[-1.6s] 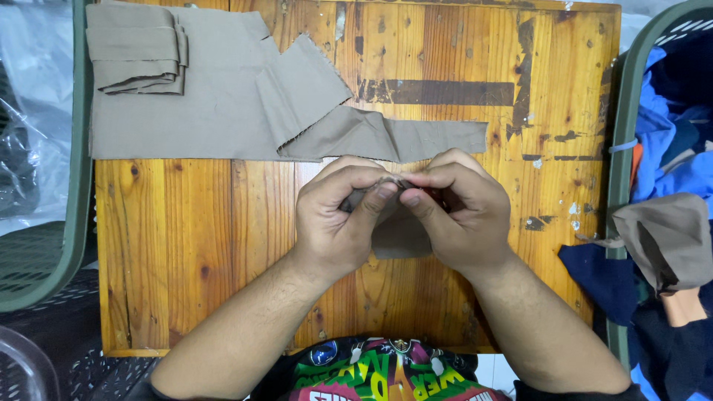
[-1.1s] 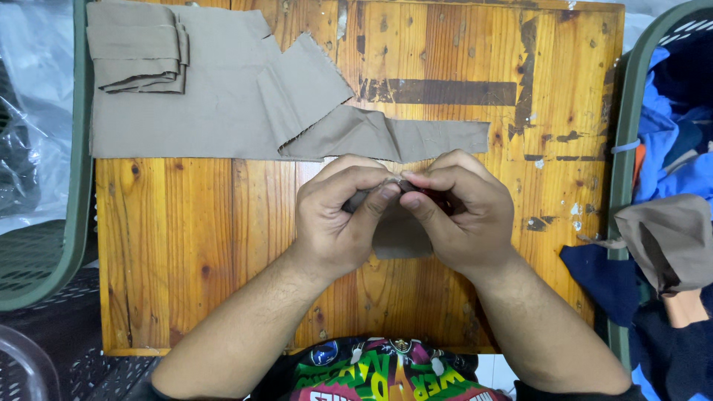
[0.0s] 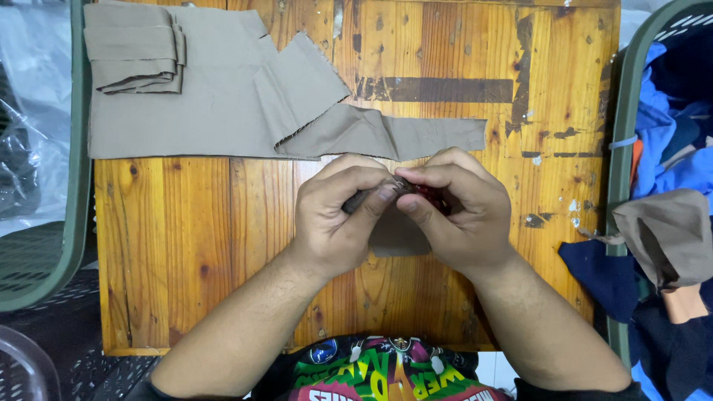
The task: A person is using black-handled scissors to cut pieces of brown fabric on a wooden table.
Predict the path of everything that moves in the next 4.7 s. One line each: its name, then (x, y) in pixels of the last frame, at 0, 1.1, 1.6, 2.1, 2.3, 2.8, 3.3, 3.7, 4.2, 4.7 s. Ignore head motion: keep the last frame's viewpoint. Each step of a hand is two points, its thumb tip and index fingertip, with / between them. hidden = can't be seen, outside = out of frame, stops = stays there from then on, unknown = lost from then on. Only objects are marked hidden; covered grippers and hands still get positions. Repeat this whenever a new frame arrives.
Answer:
red thread snips with dark blades: (427, 194) (430, 197) (430, 196) (432, 184) (429, 192) (415, 183) (402, 190) stops
left hand: (393, 181)/(400, 188) (391, 181)/(398, 190) (390, 181)/(398, 193) (390, 180)/(395, 191) (383, 176)/(393, 188) (371, 168)/(388, 178) (382, 179)/(396, 190) (383, 180)/(393, 191) (382, 181)/(395, 192) (385, 182)/(397, 195)
right hand: (400, 187)/(404, 173) (400, 190)/(404, 178) (398, 188)/(404, 179) (410, 180)/(409, 169) (409, 185)/(397, 174) (423, 184)/(405, 187) (408, 193)/(398, 207) (409, 188)/(396, 207) (401, 192)/(395, 208) (404, 192)/(397, 206)

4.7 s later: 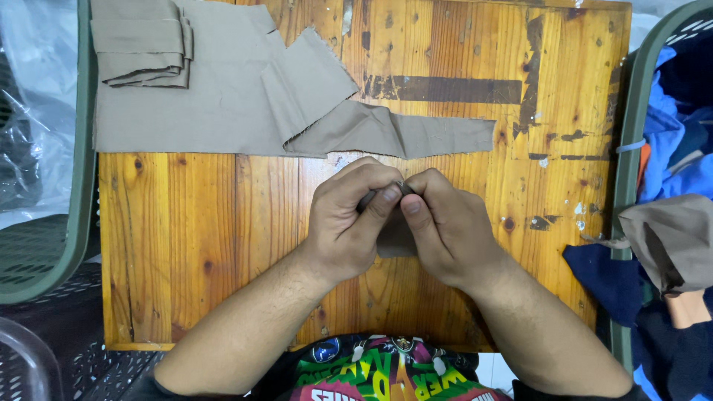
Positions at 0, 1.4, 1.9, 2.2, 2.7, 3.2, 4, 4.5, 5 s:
small brown fabric strip: (396, 225) (398, 228) (398, 228) (399, 229) (400, 225) (391, 227) (394, 227) (393, 202) (394, 198)
red thread snips with dark blades: (408, 190) (413, 192) (413, 190) (412, 189) (422, 184) (407, 197) (421, 187) (468, 156) (463, 158)
left hand: (394, 181)/(407, 194) (396, 186)/(407, 199) (399, 187)/(407, 201) (400, 188)/(409, 202) (395, 180)/(407, 194) (400, 196)/(401, 214) (397, 205)/(399, 222) (398, 196)/(389, 168) (386, 164)/(383, 156)
right hand: (413, 191)/(404, 205) (416, 195)/(409, 203) (415, 194)/(407, 202) (420, 190)/(411, 204) (428, 185)/(416, 201) (417, 192)/(400, 219) (430, 185)/(409, 210) (432, 155)/(433, 159) (428, 173)/(422, 141)

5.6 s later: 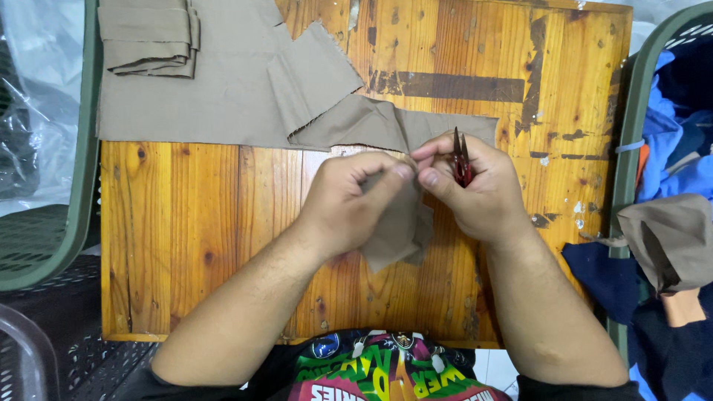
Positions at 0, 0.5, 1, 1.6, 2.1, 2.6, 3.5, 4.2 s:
small brown fabric strip: (398, 215) (397, 221) (395, 217) (426, 166) (459, 152) (426, 167) (412, 176) (388, 185)
red thread snips with dark blades: (461, 162) (476, 147) (462, 154) (490, 145) (527, 144) (486, 154) (494, 155) (464, 160)
left hand: (406, 171)/(413, 184) (406, 179)/(413, 187) (399, 173)/(408, 181) (448, 221)/(439, 242) (424, 188)/(442, 209) (401, 162)/(411, 160) (410, 189)/(400, 181) (399, 158)/(396, 151)
right hand: (419, 172)/(422, 158) (441, 152)/(430, 148) (425, 167)/(417, 154) (462, 136)/(457, 136) (508, 131)/(492, 126) (464, 145)/(449, 139) (439, 164)/(451, 133) (421, 155)/(424, 146)

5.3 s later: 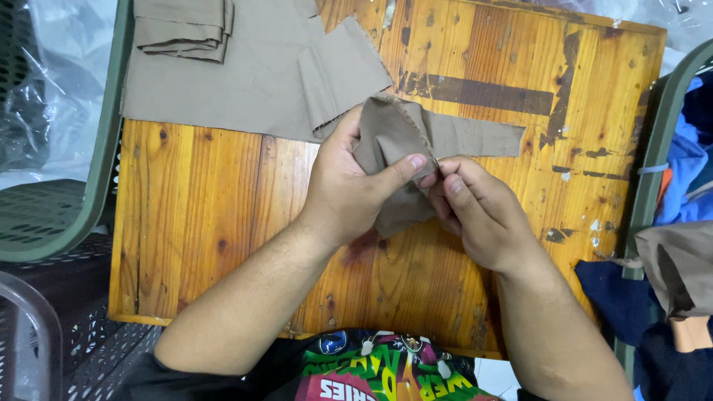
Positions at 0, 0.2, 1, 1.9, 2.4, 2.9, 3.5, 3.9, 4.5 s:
right hand: (457, 177)/(427, 185) (453, 178)/(422, 188) (445, 179)/(423, 197) (447, 179)/(422, 196) (445, 179)/(424, 200) (440, 179)/(426, 204) (443, 181)/(422, 199) (442, 179)/(428, 204) (442, 179)/(423, 196)

